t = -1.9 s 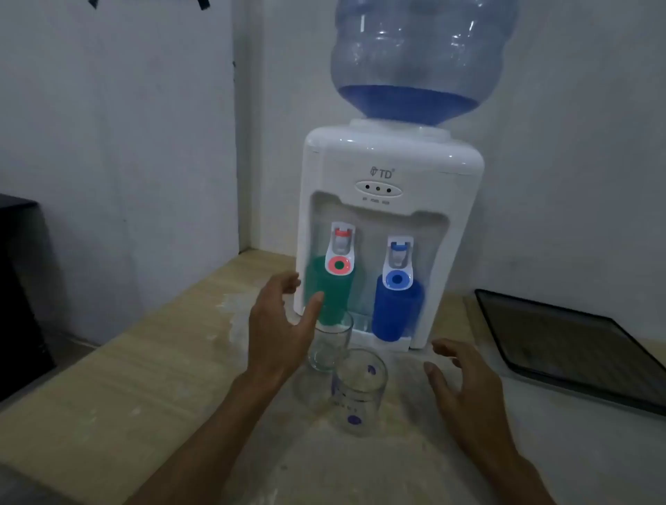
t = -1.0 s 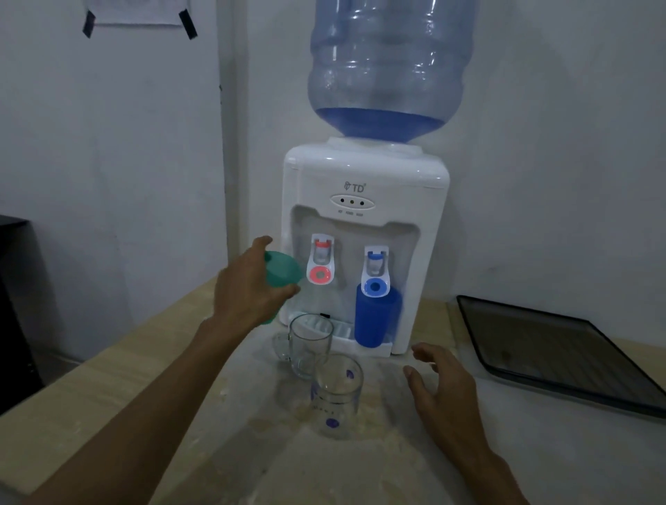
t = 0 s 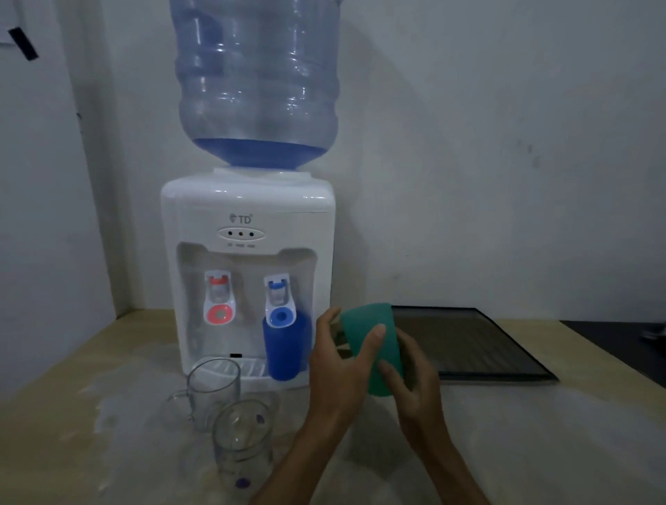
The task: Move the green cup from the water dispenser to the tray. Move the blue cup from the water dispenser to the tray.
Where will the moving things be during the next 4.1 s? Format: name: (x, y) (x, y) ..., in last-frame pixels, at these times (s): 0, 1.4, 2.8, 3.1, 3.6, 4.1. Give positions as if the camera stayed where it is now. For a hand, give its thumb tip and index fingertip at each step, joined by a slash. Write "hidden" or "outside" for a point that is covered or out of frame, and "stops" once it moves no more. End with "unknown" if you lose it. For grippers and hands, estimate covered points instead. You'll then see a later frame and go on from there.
green plastic cup: (371, 347) (429, 321) (400, 306) stops
left hand: (381, 332)/(345, 305) (380, 373)/(351, 357) (373, 372)/(361, 364) (369, 372)/(357, 363) (376, 374)/(365, 361) (382, 379)/(377, 360)
right hand: (378, 359)/(386, 327) (422, 320)/(450, 305) (395, 324)/(419, 299) (395, 367)/(411, 336) stops

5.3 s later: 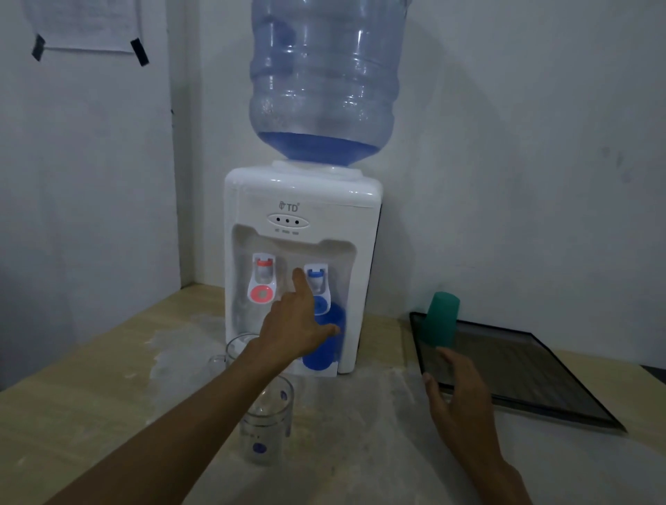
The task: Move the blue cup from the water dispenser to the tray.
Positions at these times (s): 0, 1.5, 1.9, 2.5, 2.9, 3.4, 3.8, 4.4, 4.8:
blue plastic cup: (325, 343) (421, 351) (432, 356) (479, 341) (525, 354) (521, 350) (489, 329) (480, 326) (483, 328)
left hand: (341, 327)/(304, 270) (437, 337)/(389, 294) (432, 343)/(405, 304) (437, 319)/(425, 323) (420, 364)/(412, 364) (411, 363)/(408, 361) stops
right hand: (429, 380)/(439, 354) (419, 365)/(436, 325) (444, 357)/(431, 335) (472, 355)/(485, 333) (527, 356)/(538, 349) (516, 343)/(560, 346) (479, 329)/(514, 306) (472, 334)/(509, 309) (454, 350)/(472, 330)

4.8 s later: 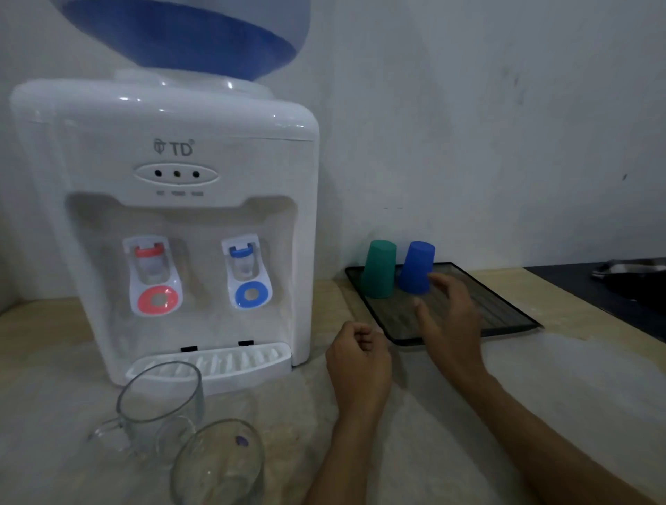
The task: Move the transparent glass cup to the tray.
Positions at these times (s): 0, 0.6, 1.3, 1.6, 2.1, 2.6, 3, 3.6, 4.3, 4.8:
plain clear glass mug: (161, 409) (161, 409) (161, 409) (161, 409) (161, 409) (161, 409) (172, 416) (263, 311) (436, 283) (475, 276)
clear glass mug with blue print: (219, 469) (219, 469) (219, 469) (219, 469) (246, 465) (293, 452) stops
left hand: (375, 332)/(379, 331) (369, 322)/(374, 316) (377, 367)/(353, 336) (271, 467)/(200, 421) (307, 486)/(210, 421) (223, 430)/(156, 384) (213, 423)/(146, 383) (324, 338)/(241, 271) (483, 278)/(423, 255) (436, 333)/(382, 308)
right hand: (416, 301)/(430, 276) (392, 329)/(389, 311) (382, 344)/(379, 321) (386, 344)/(381, 321) (377, 348)/(374, 326) (378, 349)/(375, 327) (381, 347)/(377, 328) (386, 335)/(384, 318) (445, 292)/(411, 277) (498, 285)/(470, 274)

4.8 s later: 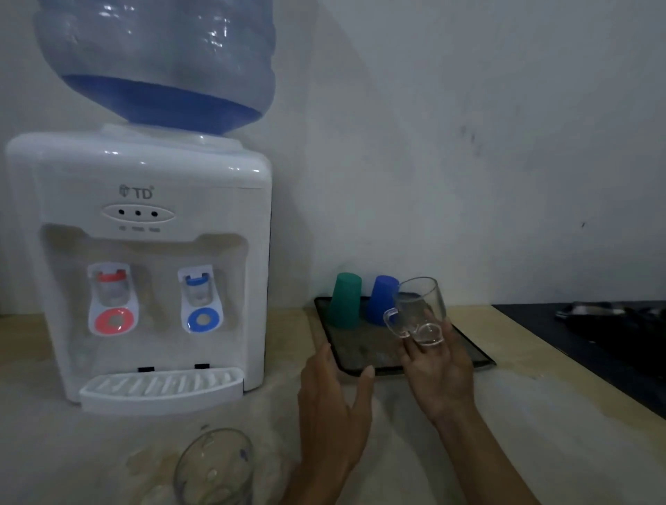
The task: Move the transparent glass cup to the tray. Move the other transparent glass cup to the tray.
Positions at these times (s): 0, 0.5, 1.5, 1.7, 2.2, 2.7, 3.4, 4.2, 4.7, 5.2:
plain clear glass mug: (420, 311) (424, 330) (357, 326) stops
clear glass mug with blue print: (214, 472) (214, 472) (214, 472) (214, 472) (214, 472) (214, 472) (214, 472) (236, 430) (308, 338) (330, 339)
left hand: (372, 363)/(329, 338) (361, 378)/(338, 362) (357, 373)/(343, 366) (357, 372)/(344, 362) (356, 370)/(344, 363) (337, 363)/(344, 363) (377, 395)/(366, 355) (287, 447)/(233, 391) (346, 345)/(308, 312) (365, 348)/(327, 310)
right hand: (438, 321)/(418, 310) (446, 326)/(449, 330) (340, 319)/(358, 308) (342, 320)/(360, 306) (351, 303)/(372, 292) (358, 354)/(363, 340) (366, 349)/(366, 342) (357, 353)/(359, 344) (344, 369)/(348, 328) (315, 387)/(335, 332)

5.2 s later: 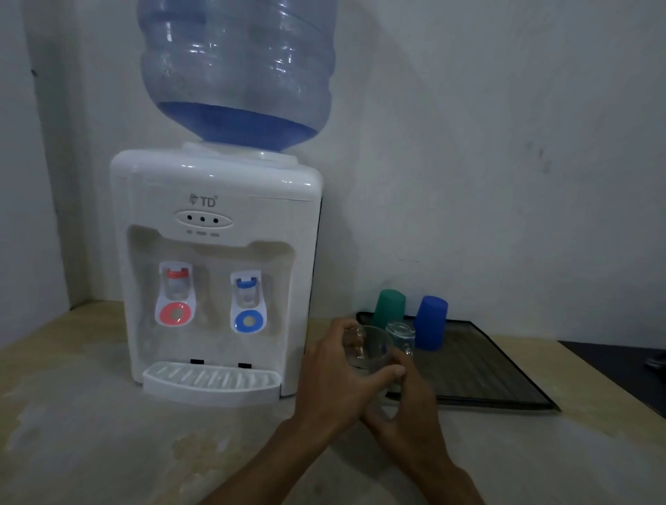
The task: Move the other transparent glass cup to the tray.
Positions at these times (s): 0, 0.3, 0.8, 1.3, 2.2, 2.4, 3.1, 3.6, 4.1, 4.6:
clear glass mug with blue print: (367, 355) (381, 359) (407, 356) (416, 356) (423, 354) (419, 354) (405, 355) (401, 355) stops
left hand: (403, 369)/(366, 324) (403, 377)/(374, 324) (369, 390)/(340, 353) (380, 418)/(361, 377) (380, 417)/(360, 375) (378, 417)/(361, 377) (379, 419)/(362, 383) stops
right hand: (348, 402)/(374, 349) (365, 392)/(394, 336) (385, 382)/(421, 341) (395, 378)/(428, 344) (400, 371)/(430, 343) (399, 372)/(426, 342) (391, 374)/(416, 341) (389, 376)/(416, 341) (386, 377)/(413, 341) (386, 378)/(410, 342)

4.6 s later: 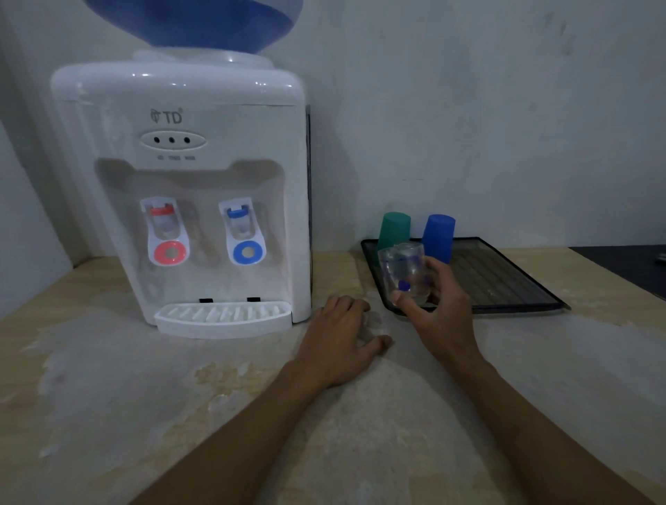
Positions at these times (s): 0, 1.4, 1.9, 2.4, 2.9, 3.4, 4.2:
clear glass mug with blue print: (406, 274) (422, 262) (488, 240) (464, 279) (454, 275) (450, 271) (452, 268)
right hand: (395, 293)/(418, 257) (413, 279)/(441, 247) (480, 250)/(520, 241) (451, 276)/(483, 258) (449, 286)/(461, 254) (447, 280)/(466, 245) (450, 286)/(465, 252)

